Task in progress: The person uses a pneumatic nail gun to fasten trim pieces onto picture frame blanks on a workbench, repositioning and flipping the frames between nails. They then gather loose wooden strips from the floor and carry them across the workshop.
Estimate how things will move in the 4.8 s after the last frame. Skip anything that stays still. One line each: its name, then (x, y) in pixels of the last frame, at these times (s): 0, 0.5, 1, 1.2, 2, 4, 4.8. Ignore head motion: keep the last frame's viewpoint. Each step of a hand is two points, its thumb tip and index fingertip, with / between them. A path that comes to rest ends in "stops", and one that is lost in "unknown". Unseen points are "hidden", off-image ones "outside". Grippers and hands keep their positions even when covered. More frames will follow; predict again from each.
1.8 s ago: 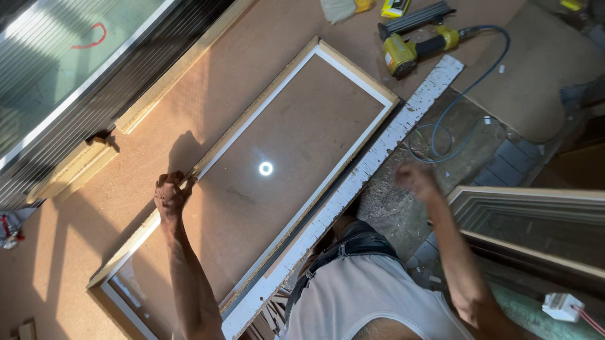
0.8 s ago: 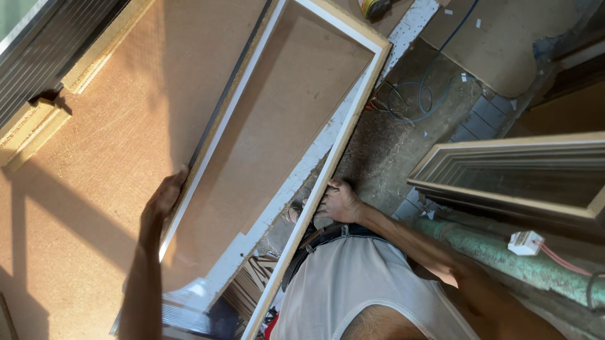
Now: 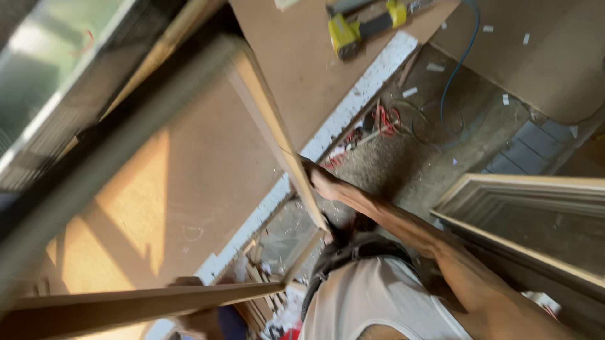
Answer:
glazed picture frame with wooden trim: (180, 208) (349, 202) (403, 237) (404, 261) (397, 316) outside outside
left hand: (187, 294)/(196, 292) (261, 226)/(280, 224) (340, 177)/(336, 192) (370, 184)/(358, 191) (448, 242)/(423, 239) (531, 316)/(520, 318) (378, 177)/(382, 180)
right hand: (295, 163)/(287, 170) (395, 145)/(376, 143) (494, 239)/(468, 227) (487, 315)/(477, 294) outside outside (408, 230)/(405, 230)

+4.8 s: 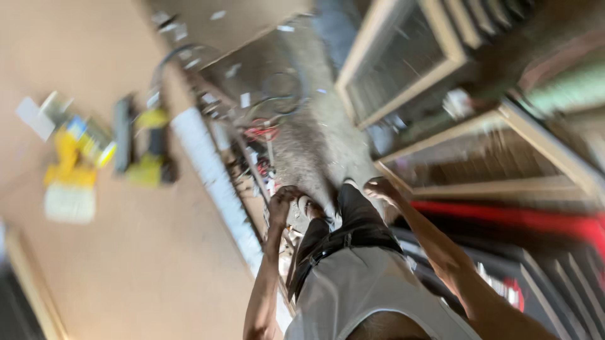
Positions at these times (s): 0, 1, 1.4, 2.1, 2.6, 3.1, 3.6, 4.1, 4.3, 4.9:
black glazed picture frame with white border: hidden outside outside outside outside outside (234, 332) outside outside outside
left hand: (293, 188)/(298, 186) (225, 290)/(229, 289) (224, 289)/(228, 294) outside outside outside outside (186, 308)/(167, 324) (188, 289)/(174, 293) outside
right hand: (352, 182)/(352, 183) outside outside (175, 186)/(172, 191) (172, 160)/(178, 158) (166, 183)/(170, 180) (181, 204)/(158, 192) (183, 210)/(160, 187) (175, 225)/(153, 199) outside

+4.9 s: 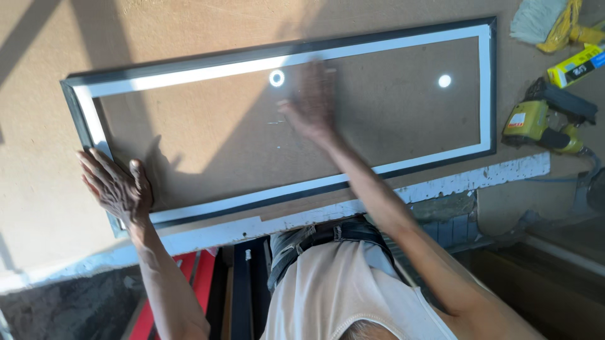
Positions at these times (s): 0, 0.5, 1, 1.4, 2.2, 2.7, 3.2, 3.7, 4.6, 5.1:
yellow pneumatic nail gun: (547, 124) (547, 124) (547, 124) (547, 124) (592, 111) (587, 92) (596, 89) (593, 96) (590, 95) (580, 95)
long wooden trim strip: hidden hidden hidden outside outside outside outside (328, 48) (348, 56) (349, 59)
left hand: (134, 157)/(90, 146) (133, 160)/(88, 144) (300, 81)/(284, 48) (326, 43)/(320, 35) outside outside outside (341, 36)/(333, 44) (361, 51)/(366, 50) (394, 56)/(401, 50)
right hand: (276, 101)/(306, 55) (355, 129)/(385, 97) (412, 147)/(409, 126) (557, 147)/(549, 143) (571, 130)/(578, 130) (552, 102)/(571, 98) (555, 100)/(576, 93) (548, 113)/(566, 110) (547, 111)/(568, 106) (535, 120)/(551, 116)

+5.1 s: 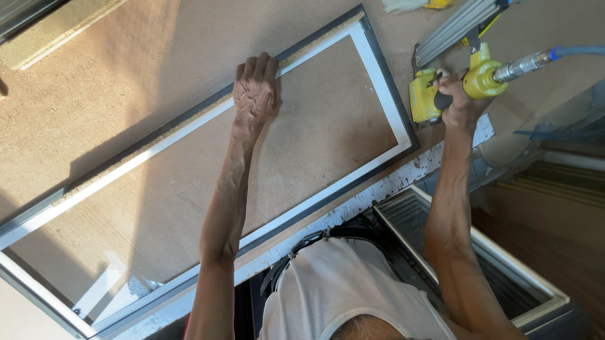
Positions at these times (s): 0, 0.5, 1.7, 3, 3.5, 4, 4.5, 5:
yellow pneumatic nail gun: (454, 70) (393, 57) (340, 88) (285, 120) (256, 125) (250, 136) (176, 172) (173, 179)
long wooden trim strip: (213, 107) (196, 117) (194, 119) (193, 107) (203, 107) (202, 106) (204, 99) (204, 99)
left hand: (269, 72)/(273, 63) (277, 73)/(279, 64) (266, 78)/(269, 69) (205, 103)/(207, 93) (193, 112)/(197, 105) (184, 115)/(190, 101) (127, 154)/(121, 142) (138, 157)/(129, 139)
right hand: (447, 83)/(464, 73) (392, 74)/(400, 62) (341, 104)/(346, 94) (288, 132)/(292, 122) (262, 136)/(264, 125) (255, 148)/(257, 143) (181, 181)/(179, 173) (184, 188)/(182, 177)

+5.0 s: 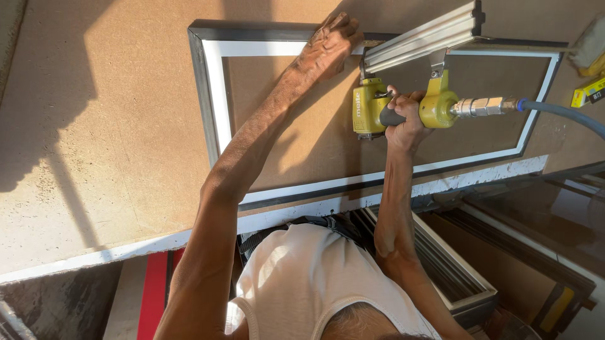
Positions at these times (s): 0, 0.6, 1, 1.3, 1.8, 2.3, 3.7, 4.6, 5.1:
yellow pneumatic nail gun: (406, 91) (403, 88) (395, 90) (392, 87) (386, 80) (383, 74) (395, 90) (356, 98) (337, 106)
short wooden trim strip: hidden hidden hidden outside outside (257, 11) (270, 40) (268, 43) (265, 43)
left hand: (348, 50)/(368, 29) (366, 37)/(365, 5) unknown
right hand: (403, 104)/(417, 94) (395, 97)/(406, 95) (386, 101)/(393, 106) (385, 97)/(396, 97) (378, 88)/(395, 78) (370, 85)/(386, 72) (385, 101)/(399, 95) (346, 114)/(354, 111) (330, 122)/(339, 116)

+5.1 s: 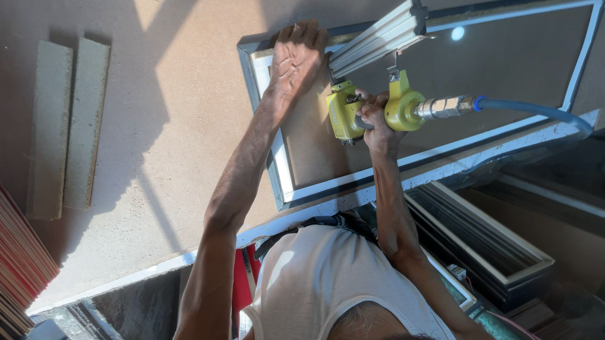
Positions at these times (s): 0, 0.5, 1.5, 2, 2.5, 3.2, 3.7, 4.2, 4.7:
yellow pneumatic nail gun: (375, 93) (350, 85) (426, 131) (463, 134) (480, 94) (524, 77) (525, 59) (377, 14) (342, 20)
medium-length chipboard trim strip: (87, 123) (87, 123) (87, 123) (81, 119) (121, 134) (240, 118) (245, 113) (257, 133) (265, 139)
left hand: (318, 51)/(320, 31) (279, 47)/(288, 35) (90, 84)/(49, 60) (71, 106)/(54, 88) (117, 116)/(105, 122) (244, 123)/(228, 112) (251, 119)/(239, 111) (267, 131)/(252, 120) (270, 129)/(255, 119)
right hand: (369, 109)/(378, 102) (346, 102)/(354, 98) (426, 148)/(436, 144) (466, 148)/(474, 145) (484, 108)/(498, 100) (522, 94)/(537, 87) (522, 82)/(540, 69) (397, 36)/(397, 29) (351, 36)/(359, 24)

